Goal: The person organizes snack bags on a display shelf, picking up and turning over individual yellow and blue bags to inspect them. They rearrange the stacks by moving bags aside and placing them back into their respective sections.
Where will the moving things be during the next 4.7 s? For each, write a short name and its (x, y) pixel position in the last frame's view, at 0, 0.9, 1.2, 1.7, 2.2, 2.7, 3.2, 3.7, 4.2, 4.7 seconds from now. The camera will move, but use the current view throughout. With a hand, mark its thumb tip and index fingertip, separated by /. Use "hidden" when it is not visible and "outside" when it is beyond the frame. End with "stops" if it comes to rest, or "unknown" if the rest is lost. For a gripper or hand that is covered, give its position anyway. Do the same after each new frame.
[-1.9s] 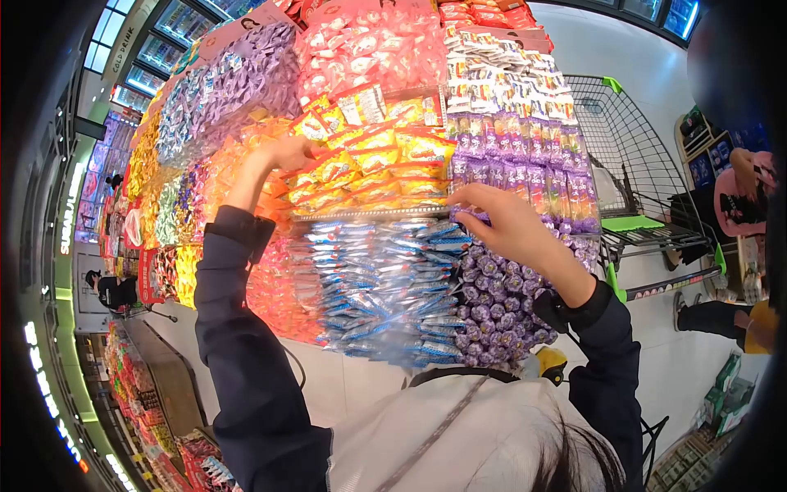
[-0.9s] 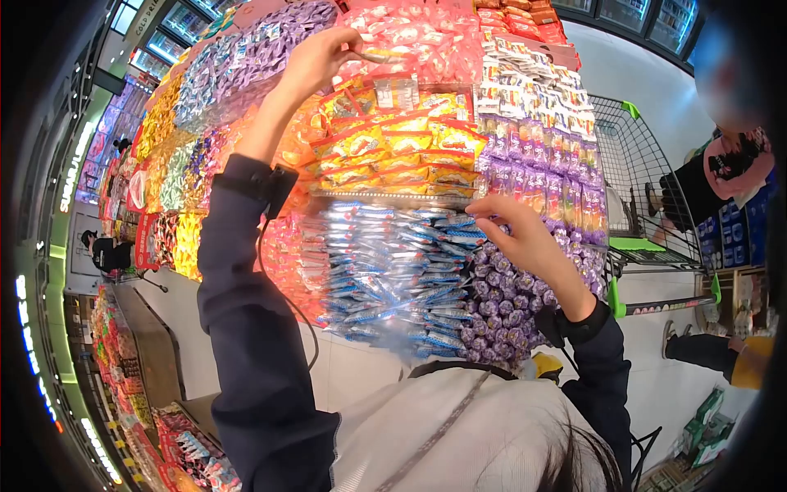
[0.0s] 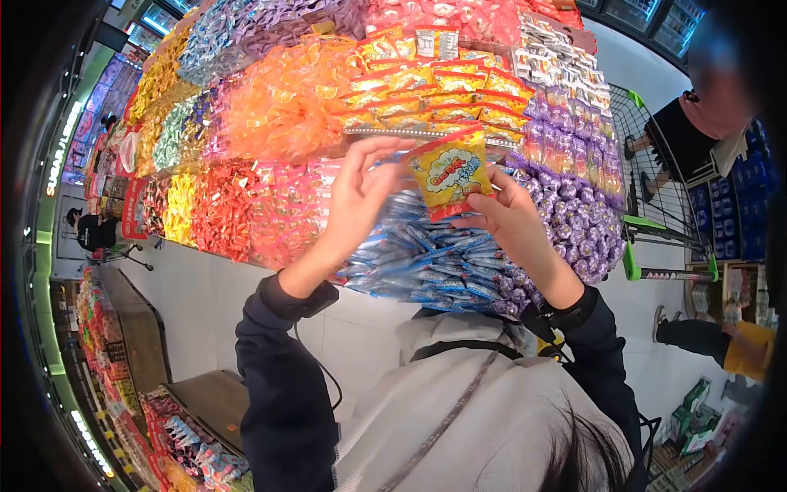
yellow snack bag with red edges: (450, 173) (402, 192) (410, 184) (409, 175) (409, 177) (420, 166) (478, 20) (458, 22) (443, 37) (424, 54)
left hand: (392, 170)/(399, 144) (369, 186)/(372, 180) (371, 175)/(373, 167) (376, 163)/(379, 152) (373, 165)/(376, 155) (393, 180)/(396, 160) (382, 42)/(393, 28) (433, 54)/(426, 50) (411, 76)/(426, 71) (405, 80)/(420, 72)
right hand: (473, 192)/(464, 182) (423, 206)/(412, 198) (423, 201)/(417, 181) (424, 192)/(419, 190) (422, 194)/(420, 187) (436, 170)/(432, 141) (480, 24)/(482, 5) (464, 19)/(467, 15) (451, 34)/(448, 24) (430, 58)/(424, 52)

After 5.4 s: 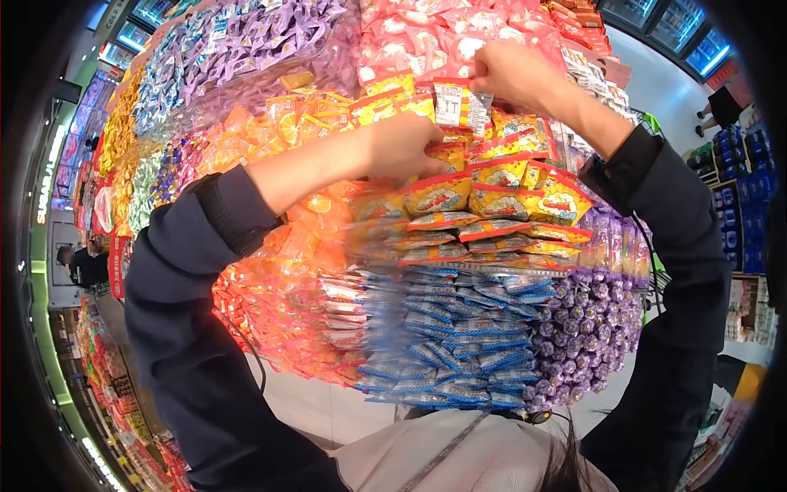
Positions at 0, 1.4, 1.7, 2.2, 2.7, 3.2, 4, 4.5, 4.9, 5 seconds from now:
yellow snack bag with red edges: (461, 107) (573, 394) (498, 378) (443, 380) (449, 385) (464, 387) (510, 260) (429, 223) (408, 225) (388, 232)
left hand: (444, 173)/(422, 160) (434, 416)/(446, 398) (461, 415)/(466, 401) (422, 408)/(415, 402) (428, 417)/(419, 409) (430, 417)/(426, 408) (356, 252)/(349, 247) (374, 227)/(369, 223) (366, 268)/(360, 263) (357, 263)/(352, 260)
right hand: (477, 84)/(485, 74) (623, 358)/(515, 382) (500, 366)/(440, 368) (485, 394)/(441, 382) (484, 399)/(448, 388) (473, 407)/(458, 382) (485, 293)/(495, 256) (423, 260)/(429, 230) (413, 262)/(414, 229) (390, 266)/(387, 237)

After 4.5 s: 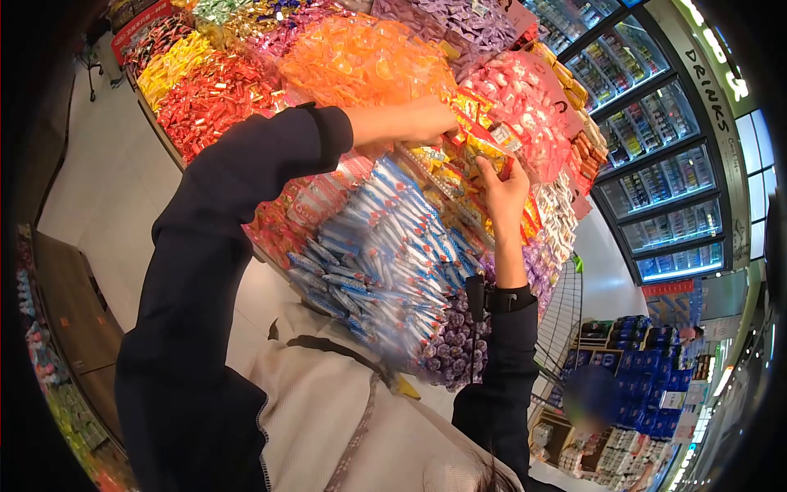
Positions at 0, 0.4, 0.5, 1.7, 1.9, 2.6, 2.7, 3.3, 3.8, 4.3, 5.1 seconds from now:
yellow snack bag with red edges: (488, 151) (469, 149) (455, 144) (437, 144) hidden hidden hidden hidden hidden hidden hidden
left hand: (437, 141)/(438, 136) (426, 151)/(426, 145) (421, 145)/(419, 141) (425, 145)/(425, 141) (452, 134)/(456, 124) (442, 133)/(452, 136) (449, 133)/(461, 136) (342, 213)/(345, 201) (326, 247)/(329, 226) (318, 268)/(320, 251) (313, 263)/(319, 247)
right hand: (482, 159)/(489, 152) (465, 162)/(477, 150) (451, 155)/(461, 142) (440, 140)/(437, 134) (501, 140)/(498, 133) (451, 258)/(447, 243) (455, 261)/(452, 247) (454, 318)/(449, 310) (424, 332)/(420, 324) (422, 360)/(418, 351) (421, 334)/(420, 326)

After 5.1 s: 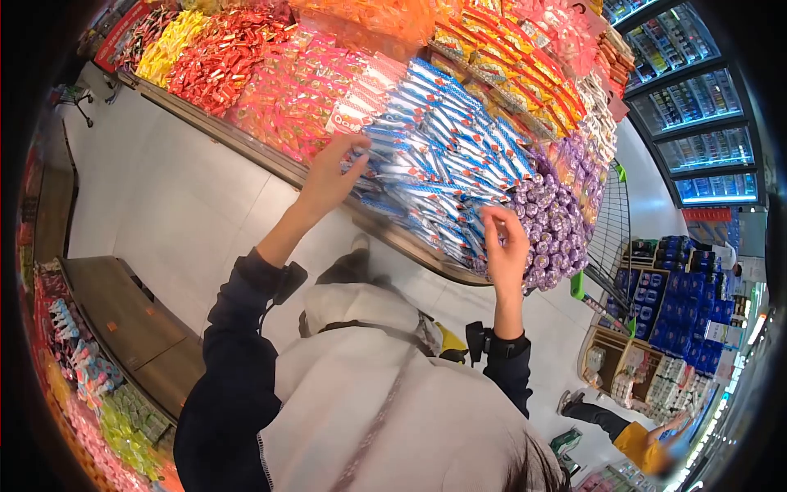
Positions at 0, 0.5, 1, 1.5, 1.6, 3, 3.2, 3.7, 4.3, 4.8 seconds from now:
blue and white QQ candy bag: hidden (442, 171) (456, 138) (451, 153) (450, 158) (495, 144) (516, 157) (480, 163) (439, 159) (431, 165)
left hand: (364, 159)/(367, 141) (392, 144)/(396, 133) (390, 137)/(396, 123) (444, 170)/(456, 148) (443, 180)/(454, 151) (471, 141)/(480, 133) (441, 136)/(453, 131) (413, 177)/(420, 170) (415, 177)/(420, 173) (412, 172)/(415, 170)
right hand: (489, 218)/(486, 209) (442, 176)/(445, 167) (483, 144)/(486, 145) (477, 135)/(480, 136) (476, 137)/(477, 138) (496, 154)/(498, 135) (518, 163)/(524, 149) (482, 171)/(494, 159) (449, 174)/(445, 158) (442, 176)/(439, 166)

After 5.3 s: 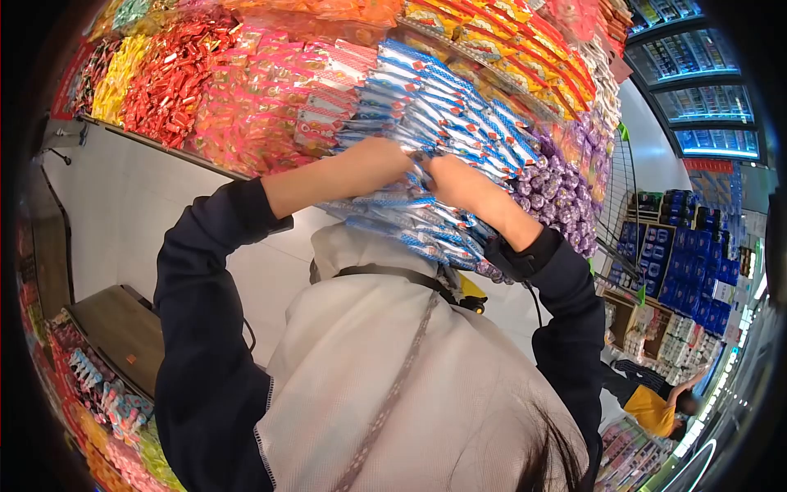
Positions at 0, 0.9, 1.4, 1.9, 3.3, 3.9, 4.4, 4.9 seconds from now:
blue and white QQ candy bag: hidden hidden (436, 194) (435, 193) (463, 159) (460, 161) (456, 166) (470, 152)
left hand: (402, 178)/(405, 173) (405, 176)/(407, 171) (402, 210)/(413, 197) (396, 212)/(407, 209) (435, 181)/(443, 153) (435, 177)/(438, 158) (431, 183)/(435, 161) (435, 167)/(438, 147)
right hand: (435, 182)/(431, 180) (451, 178)/(447, 166) (466, 211)/(463, 206) (466, 210)/(465, 205) (479, 174)/(485, 161) (467, 181)/(464, 159) (462, 182)/(461, 158) (479, 168)/(489, 134)

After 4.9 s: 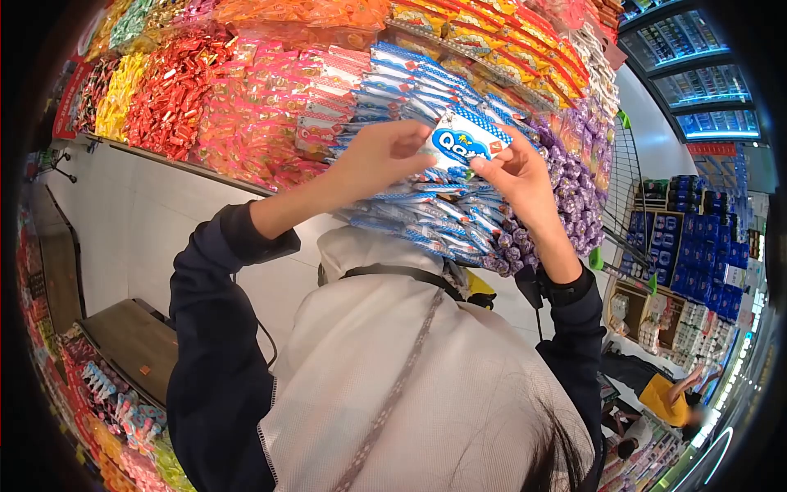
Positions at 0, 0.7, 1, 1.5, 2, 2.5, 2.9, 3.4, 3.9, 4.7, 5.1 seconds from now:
blue and white QQ candy bag: (465, 144) (455, 190) (435, 189) (427, 186) (426, 186) (426, 182) hidden hidden hidden hidden hidden
blue and white QQ candy bag: hidden hidden hidden hidden hidden (504, 109) (508, 112) (506, 97) (435, 139) (418, 134) (417, 130)
left hand: (432, 162)/(434, 142) (412, 206)/(419, 195) (401, 209)/(412, 205) (396, 208)/(415, 200) (398, 207)/(414, 200) (400, 207)/(416, 202) (402, 206)/(415, 202) (412, 198)/(423, 184) (424, 159)/(428, 121) (399, 161)/(402, 113) (408, 155)/(409, 118)
right hand: (474, 160)/(482, 125) (473, 202)/(479, 195) (455, 205)/(454, 198) (457, 204)/(452, 194) (441, 201)/(434, 194) (444, 201)/(436, 199) (526, 119)/(529, 110) (533, 109)/(538, 108) (489, 124)/(483, 120) (465, 125)/(486, 139) (453, 131)/(470, 138)

